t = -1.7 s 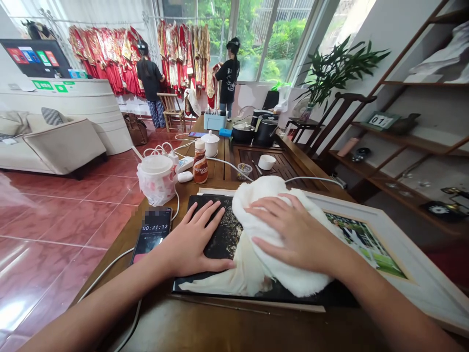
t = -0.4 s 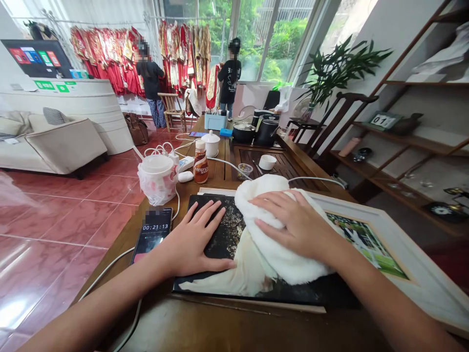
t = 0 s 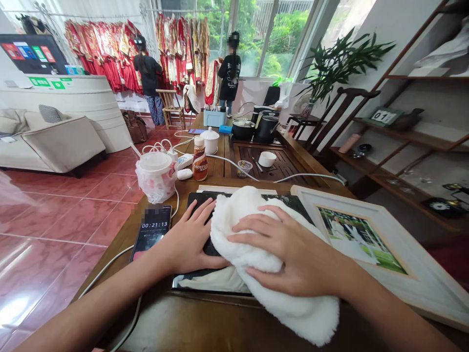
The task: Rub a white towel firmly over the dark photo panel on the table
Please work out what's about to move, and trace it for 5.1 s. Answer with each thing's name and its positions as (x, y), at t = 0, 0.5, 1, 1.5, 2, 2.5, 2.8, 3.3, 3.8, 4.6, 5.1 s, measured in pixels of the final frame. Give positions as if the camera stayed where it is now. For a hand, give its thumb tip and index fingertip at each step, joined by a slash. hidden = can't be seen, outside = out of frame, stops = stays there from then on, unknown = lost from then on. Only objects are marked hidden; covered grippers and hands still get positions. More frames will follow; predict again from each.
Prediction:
white fluffy towel: (270, 256) (279, 236) (276, 236) (276, 237) (278, 238) stops
left hand: (232, 265)/(231, 213) (230, 252)/(226, 214) (134, 301)/(150, 278) (133, 287)/(143, 257) (134, 286)/(141, 261) (134, 280)/(134, 258) (134, 277)/(134, 256) (136, 278)/(137, 252) (136, 279)/(139, 254) (135, 278)/(135, 252) (136, 288)/(145, 259)
right hand: (250, 271)/(231, 243) (254, 233)/(241, 216) stops

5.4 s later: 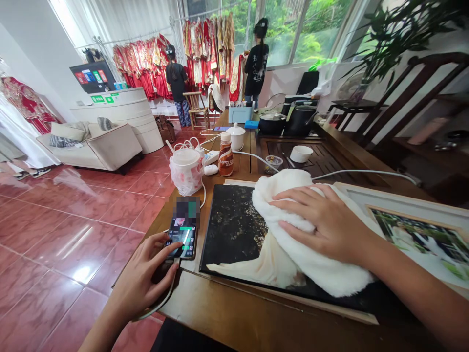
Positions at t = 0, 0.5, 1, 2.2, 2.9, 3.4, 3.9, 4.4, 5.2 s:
white fluffy towel: (313, 233) (313, 232) (313, 232) (322, 228) stops
left hand: (173, 264)/(183, 244) (170, 269)/(184, 253) (170, 268)/(184, 253) (174, 268)/(186, 247) (163, 239)/(167, 224) (182, 219)/(184, 202) (177, 235)/(179, 217) (178, 238)/(178, 222) (192, 253)/(201, 234)
right hand: (283, 224)/(270, 209) (283, 225)/(269, 209) (282, 225)/(269, 209) (290, 224)/(278, 208) stops

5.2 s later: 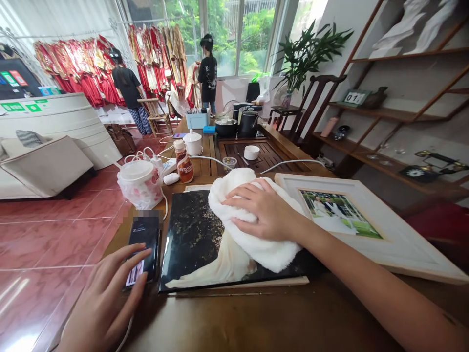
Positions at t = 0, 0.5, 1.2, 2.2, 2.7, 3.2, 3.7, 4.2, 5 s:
white fluffy towel: (256, 219) (253, 222) (251, 228) (253, 230) (255, 226) (254, 229) (256, 221) (251, 231) (253, 232)
left hand: (140, 279)/(149, 254) (208, 278)/(221, 240) (204, 279)/(217, 239) (203, 280)/(217, 241) (203, 279)/(217, 241) (204, 279)/(217, 240) (203, 281)/(216, 242) (193, 266)/(206, 234) (118, 275)/(129, 258)
right hand: (233, 222)/(223, 207) (233, 234)/(219, 214) (240, 239)/(222, 228) (242, 237)/(223, 230) (244, 233)/(227, 227) (242, 235)/(225, 230) (242, 228)/(227, 222) (239, 239)/(222, 234) (241, 239)/(223, 235)

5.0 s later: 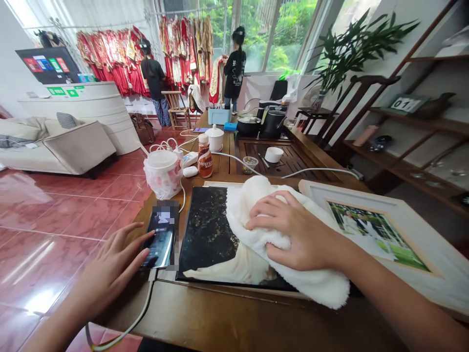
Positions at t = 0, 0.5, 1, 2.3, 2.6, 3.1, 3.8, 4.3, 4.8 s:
white fluffy towel: (286, 239) (288, 238) (286, 239) (287, 239) (287, 238) (287, 239) (287, 239) (282, 235) (274, 234)
left hand: (144, 257)/(153, 242) (151, 249)/(159, 231) (146, 246)/(155, 229) (147, 250)/(156, 235) (148, 247)/(154, 231) (146, 241)/(153, 223) (170, 225)/(174, 205) (230, 260)/(238, 228) (225, 260)/(233, 228)
right hand: (269, 244)/(251, 236) (271, 244)/(252, 236) (270, 244)/(251, 235) (270, 244)/(251, 235) (270, 244)/(252, 235) (270, 244)/(251, 235) (269, 246)/(247, 229) (262, 241)/(243, 211) (256, 247)/(235, 221)

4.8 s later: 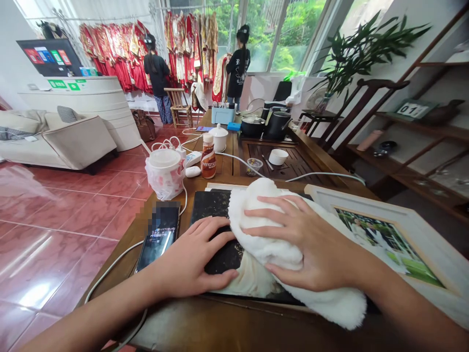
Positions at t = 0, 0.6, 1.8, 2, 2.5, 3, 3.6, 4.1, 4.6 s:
white fluffy towel: (292, 249) (298, 257) (302, 246) (311, 238) (310, 235) (311, 237) (311, 237) (311, 241) (313, 236)
left hand: (235, 276)/(244, 239) (235, 278)/(246, 241) (226, 250)/(239, 252) (225, 253)/(239, 255) (225, 253)/(240, 253) (225, 253)/(237, 256) (223, 255)/(234, 258) stops
right hand: (270, 262)/(246, 231) (275, 264)/(252, 243) (280, 254)/(259, 234) (280, 238)/(265, 222) (279, 236)/(265, 219) (278, 236)/(265, 219) (277, 237)/(264, 218) (278, 239)/(261, 218) (279, 234)/(263, 213)

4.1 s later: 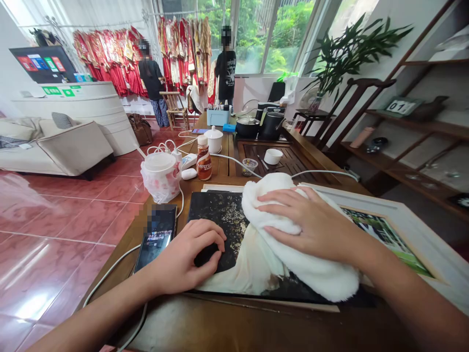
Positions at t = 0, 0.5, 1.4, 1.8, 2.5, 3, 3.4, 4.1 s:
white fluffy towel: (299, 236) (301, 231) (293, 242) (289, 255) (294, 242) (290, 253) (289, 258) (294, 250)
right hand: (269, 235)/(253, 215) (270, 230)/(255, 210) (267, 247)/(251, 226) (265, 270)/(244, 251) (266, 242)/(250, 224) (265, 264)/(246, 244) (264, 276)/(243, 256) (266, 254)/(249, 233)

